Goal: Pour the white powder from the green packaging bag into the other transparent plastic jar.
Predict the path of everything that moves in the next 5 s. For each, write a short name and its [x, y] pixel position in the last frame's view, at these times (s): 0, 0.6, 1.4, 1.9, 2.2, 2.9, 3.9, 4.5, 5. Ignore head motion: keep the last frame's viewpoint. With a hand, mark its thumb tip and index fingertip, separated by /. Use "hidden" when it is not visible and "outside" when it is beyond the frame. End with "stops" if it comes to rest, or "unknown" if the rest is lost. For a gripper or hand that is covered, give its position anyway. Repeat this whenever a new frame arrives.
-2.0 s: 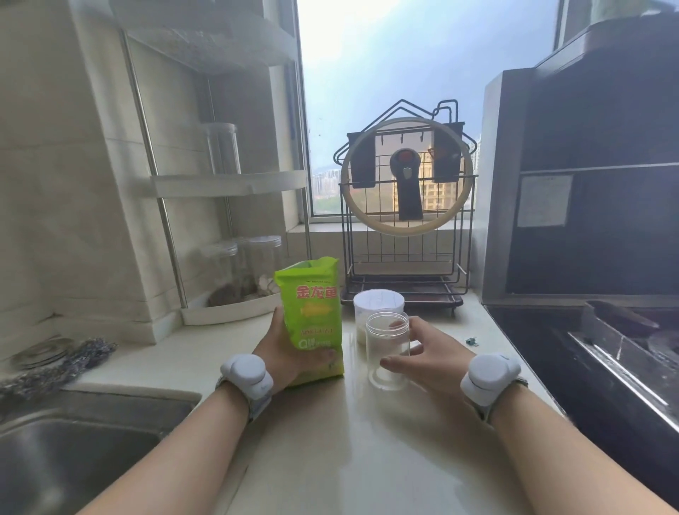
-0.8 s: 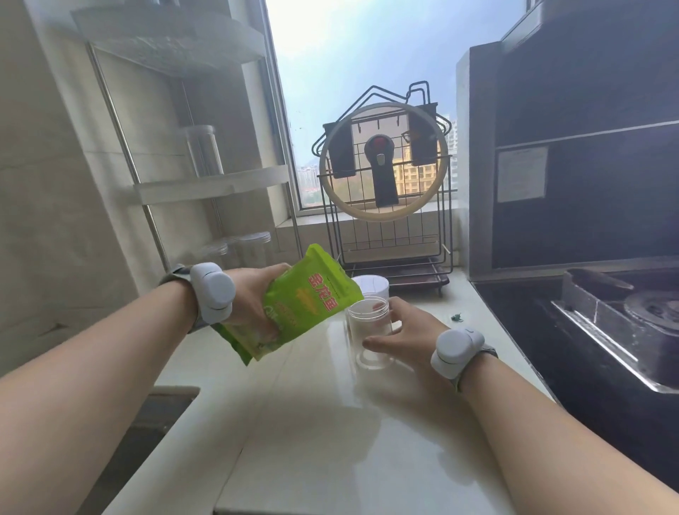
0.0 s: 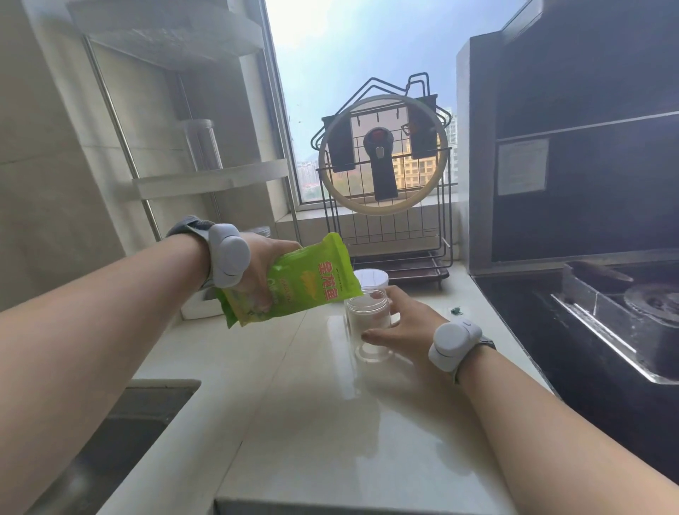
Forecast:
green packaging bag: [292, 282] [295, 276] [298, 272] [298, 270] [298, 269] stops
left hand: [263, 309]/[300, 270] [267, 301]/[298, 260] [271, 289]/[303, 258] [274, 281]/[307, 250] [277, 279]/[308, 247] [275, 277]/[308, 247] [278, 277]/[307, 237] stops

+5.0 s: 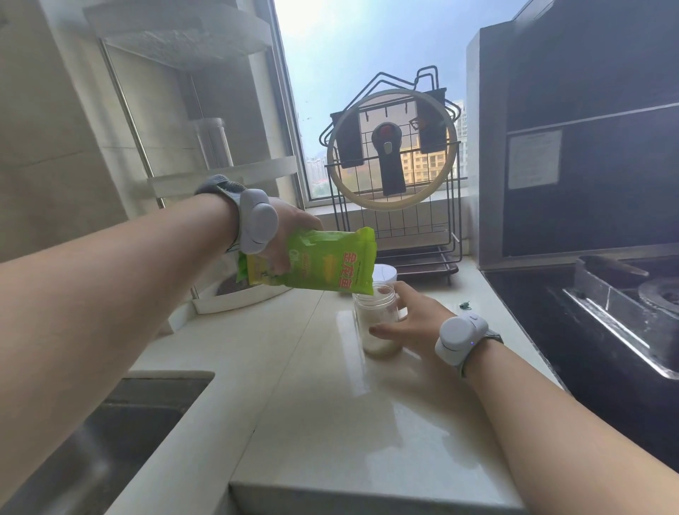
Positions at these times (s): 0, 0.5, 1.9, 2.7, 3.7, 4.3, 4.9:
green packaging bag: [310, 259] [310, 259] [311, 259] [311, 259] [308, 278] [315, 293] [314, 291]
left hand: [287, 268]/[316, 229] [288, 268]/[314, 230] [288, 266]/[317, 231] [288, 262]/[318, 229] [281, 293]/[308, 265] [305, 323]/[320, 279] [328, 315]/[316, 288]

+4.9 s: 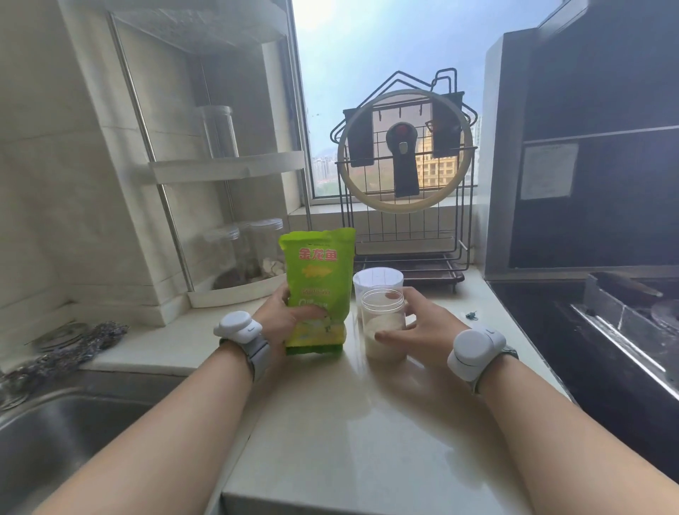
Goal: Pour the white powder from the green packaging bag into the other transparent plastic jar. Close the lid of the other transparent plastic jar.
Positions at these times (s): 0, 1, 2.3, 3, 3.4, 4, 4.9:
green packaging bag: [317, 291] [303, 287] stops
narrow transparent plastic jar: [384, 325] [378, 325] [379, 326] [383, 327] [383, 329] [384, 328] [414, 302]
small round jar lid: hidden hidden [399, 278] [383, 293] [383, 297] [383, 294] [415, 275]
left hand: [331, 317]/[319, 289] [300, 279]/[264, 258] [394, 341]/[385, 316] [399, 340]/[390, 321] [398, 337]/[389, 321] [398, 340]/[386, 329] [374, 330]/[367, 312]
right hand: [376, 334]/[383, 296] [376, 334]/[382, 295] [395, 276]/[396, 267] [371, 301]/[385, 279] [396, 284]/[394, 275] [378, 309]/[388, 281] [403, 289]/[421, 271]

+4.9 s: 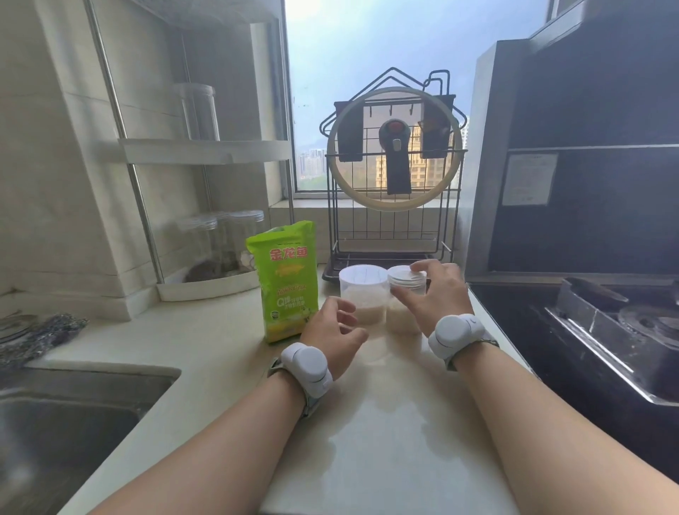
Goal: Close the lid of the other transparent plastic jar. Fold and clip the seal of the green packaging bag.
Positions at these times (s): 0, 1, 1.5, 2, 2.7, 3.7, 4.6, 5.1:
green packaging bag: [286, 282] [286, 282] [287, 285] [354, 299] [363, 313] [361, 330] [365, 337] [366, 336]
left hand: [362, 329]/[355, 310] [351, 302]/[349, 289] [286, 281]/[271, 274] [339, 290]/[340, 288] [332, 287]/[334, 279] [332, 295]/[340, 297] [351, 297]/[350, 304] [355, 303]/[356, 302]
right hand: [392, 288]/[409, 271] [407, 290]/[422, 256] [381, 289]/[380, 282] [371, 285]/[365, 280] [392, 280]/[386, 278] [389, 293]/[385, 289] [377, 292]/[375, 296] [374, 293]/[373, 297]

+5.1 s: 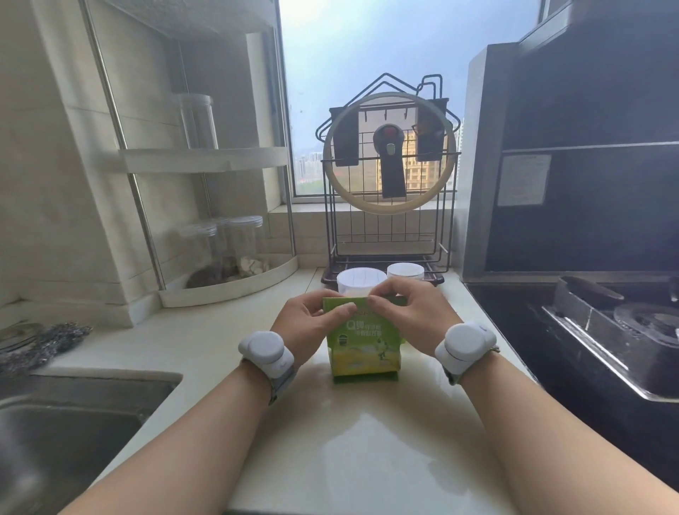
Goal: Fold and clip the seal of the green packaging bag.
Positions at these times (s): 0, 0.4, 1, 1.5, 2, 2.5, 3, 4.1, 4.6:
green packaging bag: [364, 338] [365, 336] [365, 336] [366, 337] [366, 337] [365, 337] [365, 337] [365, 336] [305, 313]
small teal binder clip: hidden hidden hidden [413, 301] [400, 277] [367, 291] [363, 296] [364, 300] [302, 283]
left hand: [352, 305]/[353, 304] [349, 314]/[352, 307] [348, 314]/[352, 309] [350, 312]/[354, 306] [351, 312]/[354, 309] [352, 312]/[356, 306] [350, 310]/[356, 306] [355, 328]/[358, 311] [296, 320]/[297, 298]
right hand: [370, 296]/[370, 299] [423, 272]/[417, 276] [454, 328]/[443, 327] [427, 301]/[408, 300] [405, 279]/[402, 270] [367, 283]/[364, 283] [371, 291]/[365, 294] [380, 280]/[369, 283] [404, 286]/[400, 292]

